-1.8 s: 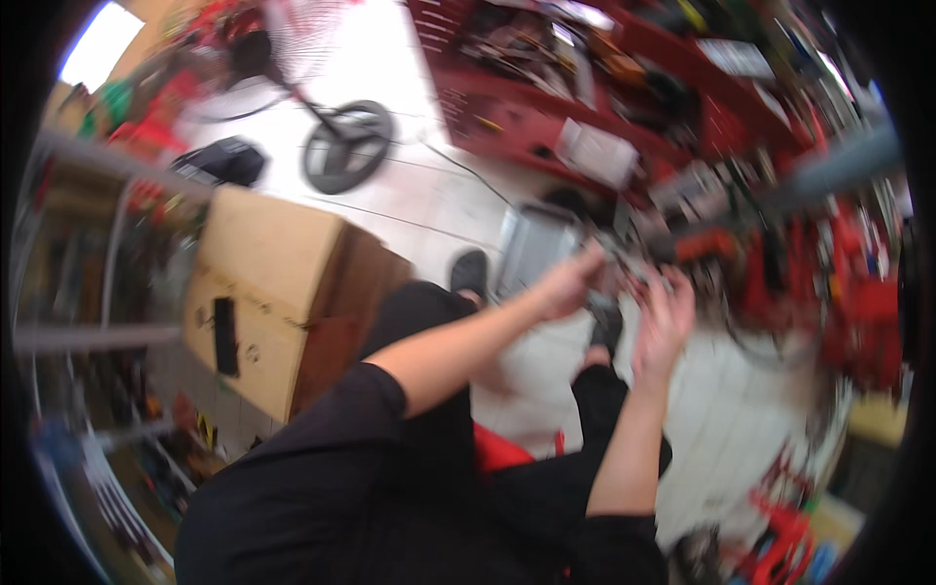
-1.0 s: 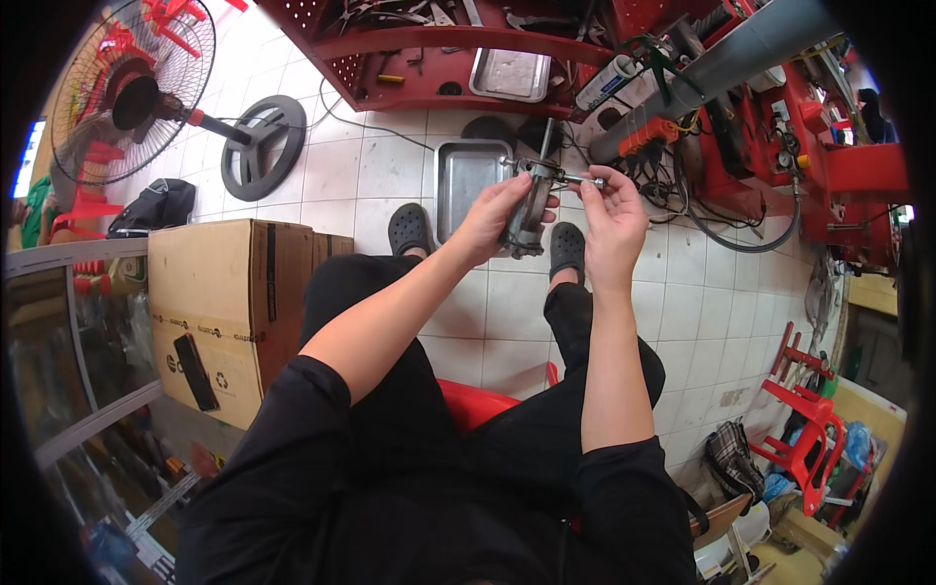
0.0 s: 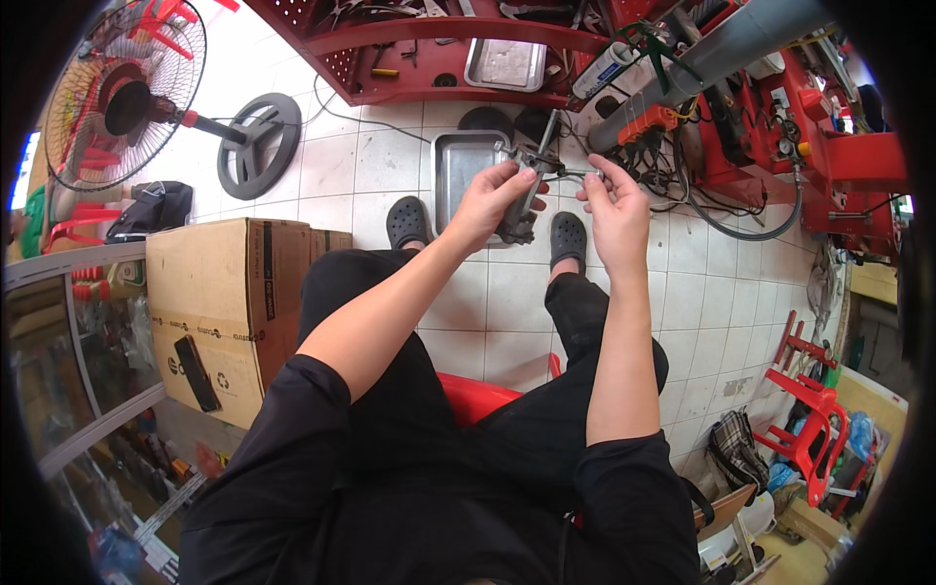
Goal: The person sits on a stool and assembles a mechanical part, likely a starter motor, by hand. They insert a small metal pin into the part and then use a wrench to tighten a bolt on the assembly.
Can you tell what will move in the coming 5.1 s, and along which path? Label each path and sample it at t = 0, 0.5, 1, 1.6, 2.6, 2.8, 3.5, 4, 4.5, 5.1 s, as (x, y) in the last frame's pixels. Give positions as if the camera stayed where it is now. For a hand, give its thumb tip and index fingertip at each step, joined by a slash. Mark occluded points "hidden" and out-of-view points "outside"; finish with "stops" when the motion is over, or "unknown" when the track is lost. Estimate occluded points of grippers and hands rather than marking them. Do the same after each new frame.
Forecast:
cylindrical metal assembly with sprocket and rod: (525, 196) (519, 193) (524, 197) (520, 194) (516, 191) (520, 194) (520, 193) (522, 192) (523, 180) (544, 187)
steel bolt: (579, 173) (572, 176) (579, 178) (572, 170) (564, 170) (570, 175) (573, 173) (575, 176) (580, 171) (601, 191)
left hand: (529, 168)/(537, 180) (521, 164)/(534, 176) (524, 171)/(535, 182) (517, 160)/(532, 173) (515, 162)/(531, 170) (518, 164)/(533, 174) (519, 163)/(533, 174) (529, 170)/(525, 175) (535, 183)/(524, 169) (545, 235)/(533, 177)
right hand: (589, 173)/(586, 164) (590, 167)/(579, 207) (601, 160)/(594, 204) (585, 176)/(587, 167) (583, 170)/(578, 175) (587, 168)/(580, 194) (584, 170)/(587, 179) (584, 175)/(585, 175) (599, 175)/(599, 165) (610, 187)/(603, 181)

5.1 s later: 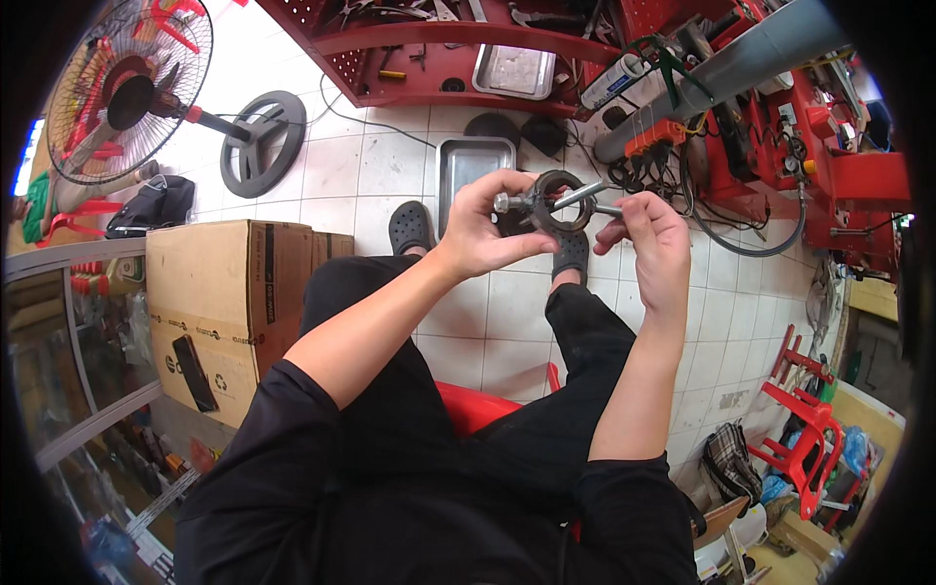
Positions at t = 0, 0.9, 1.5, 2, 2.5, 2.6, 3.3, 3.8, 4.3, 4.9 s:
cylindrical metal assembly with sprocket and rod: (553, 205) (551, 203) (535, 192) (530, 207) (529, 211) stops
steel bolt: (610, 211) (610, 204) (598, 194) (582, 185) (582, 189) stops
left hand: (552, 253)/(542, 193) (552, 243)/(548, 165) (539, 201)/(542, 164) (524, 168)/(543, 187) (526, 173)/(543, 188) (527, 172)/(544, 187) (529, 173)/(545, 192) stops
right hand: (619, 207)/(611, 200) (626, 198)/(615, 205) (615, 203)/(613, 193) (597, 201)/(601, 184) (597, 198)/(598, 190) (599, 199)/(601, 194) (595, 203)/(600, 201) (597, 194)/(597, 201) (592, 201)/(599, 201) (585, 199)/(593, 201)

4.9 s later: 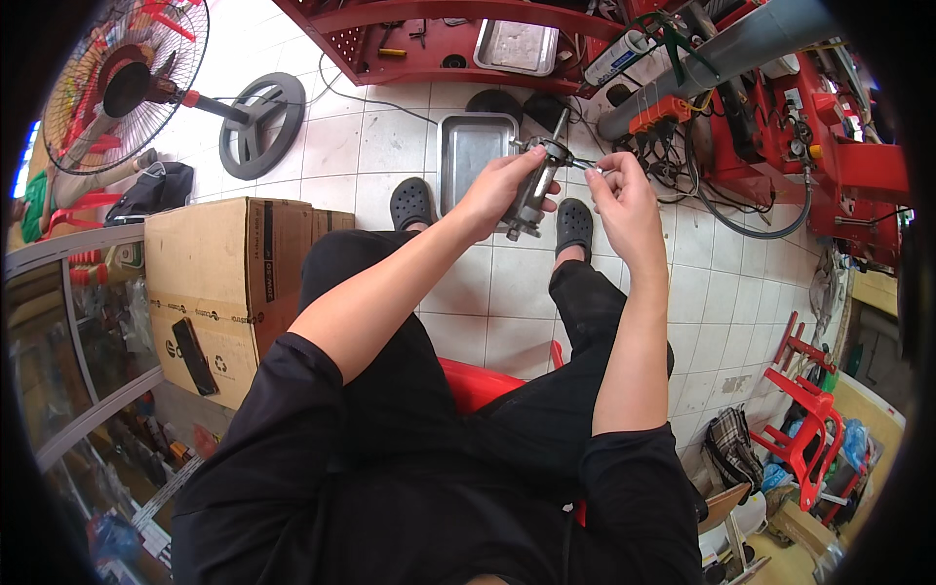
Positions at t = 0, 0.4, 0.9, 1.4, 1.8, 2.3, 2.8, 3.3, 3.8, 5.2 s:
cylindrical metal assembly with sprocket and rod: (535, 186) (534, 185) (535, 187) (540, 201) (540, 206) (541, 206) (537, 207) (539, 208) (538, 205) (531, 199)
steel bolt: (586, 165) (581, 160) (580, 158) (577, 168) (571, 172) (568, 172) (563, 171) (565, 171) stops
left hand: (537, 148)/(552, 169) (538, 173)/(551, 175) (543, 185)/(551, 180) (552, 195)/(567, 189) (555, 201)/(567, 196) (564, 202)/(570, 199) (561, 205)/(568, 199) (564, 200)/(569, 199) (562, 203)/(566, 197) (547, 198)/(547, 195)
right hand: (591, 169)/(599, 172) (593, 174)/(603, 164) (595, 172)/(597, 161) (587, 170)/(594, 163) (574, 180)/(580, 168) (564, 185)/(571, 158) (571, 183)/(572, 165) (564, 183)/(572, 166) (579, 180)/(581, 169) (578, 177)/(591, 173)

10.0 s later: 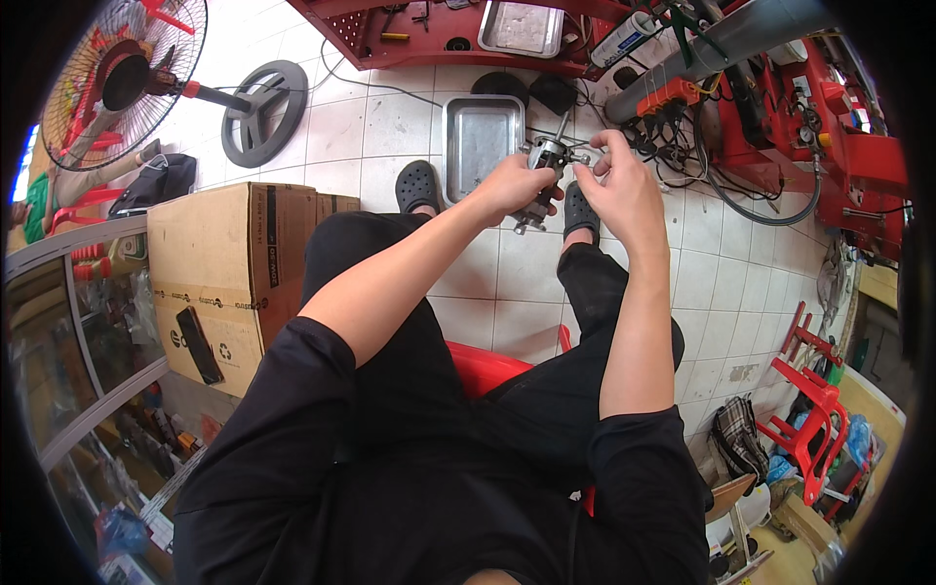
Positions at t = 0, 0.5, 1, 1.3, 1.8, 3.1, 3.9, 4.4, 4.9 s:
cylindrical metal assembly with sprocket and rod: (541, 183) (542, 183) (541, 183) (541, 183) (542, 183) (546, 146) (538, 143) (526, 130) (529, 130)
steel bolt: (579, 156) (577, 155) (578, 158) (571, 155) (576, 158) (581, 164) (573, 174) (561, 145) (566, 145)
left hand: (552, 180)/(556, 184) (552, 179)/(555, 183) (553, 180)/(555, 184) (553, 181)/(555, 183) (554, 180)/(555, 186) (552, 163)/(547, 146) (550, 160)/(545, 140) (540, 148)/(535, 133) (541, 148)/(535, 134)
right hand: (581, 157)/(595, 161) (584, 165)/(600, 161) (581, 155)/(595, 160) (583, 156)/(598, 159) (577, 161)/(592, 157) (575, 172)/(579, 168) (560, 181)/(572, 184) (569, 147)/(562, 183) (575, 140)/(571, 187)

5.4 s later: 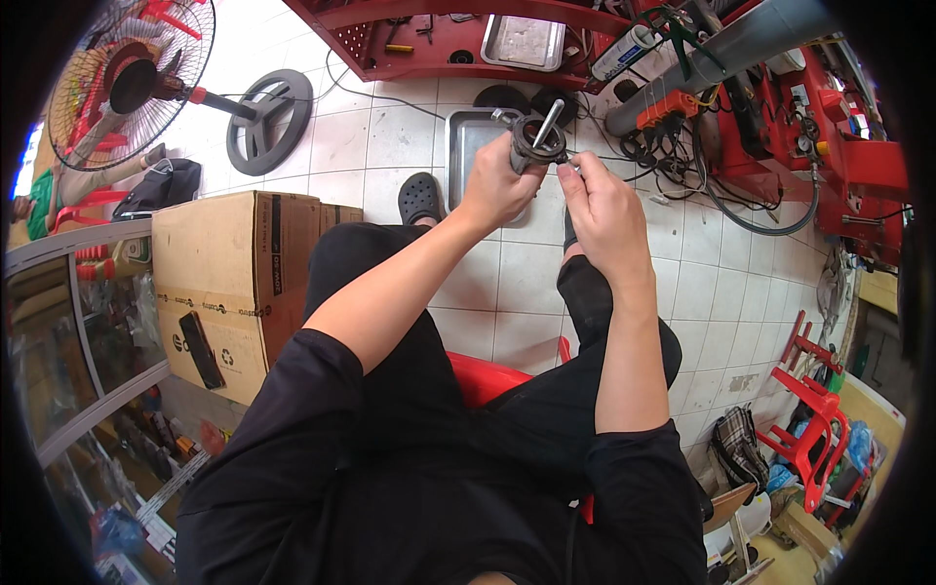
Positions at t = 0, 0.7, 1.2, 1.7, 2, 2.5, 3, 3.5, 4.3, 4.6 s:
cylindrical metal assembly with sprocket and rod: (534, 146) (536, 148) (537, 172) (535, 174) (535, 174) (521, 161) (554, 154) (580, 189) (619, 181) (618, 163)
steel bolt: (572, 165) (568, 160) (569, 155) (567, 154) (569, 154) (542, 121) (588, 136) (633, 180) (622, 148) (620, 135)
left hand: (541, 165)/(538, 149) (541, 166)/(537, 153) (561, 162)/(560, 166) (566, 166)/(560, 166) (567, 167)/(559, 165) (504, 125)/(541, 141) (531, 140)/(560, 141) (501, 145)/(515, 148) (467, 210)/(468, 210) (465, 211)/(466, 209)
right hand: (563, 167)/(575, 173) (568, 161)/(574, 185) (567, 173)/(566, 175) (570, 165)/(568, 169) (579, 162)/(572, 169) (531, 169)/(560, 156) (532, 177)/(559, 143) (555, 202)/(560, 182) (609, 193)/(599, 168) (612, 177)/(597, 154)

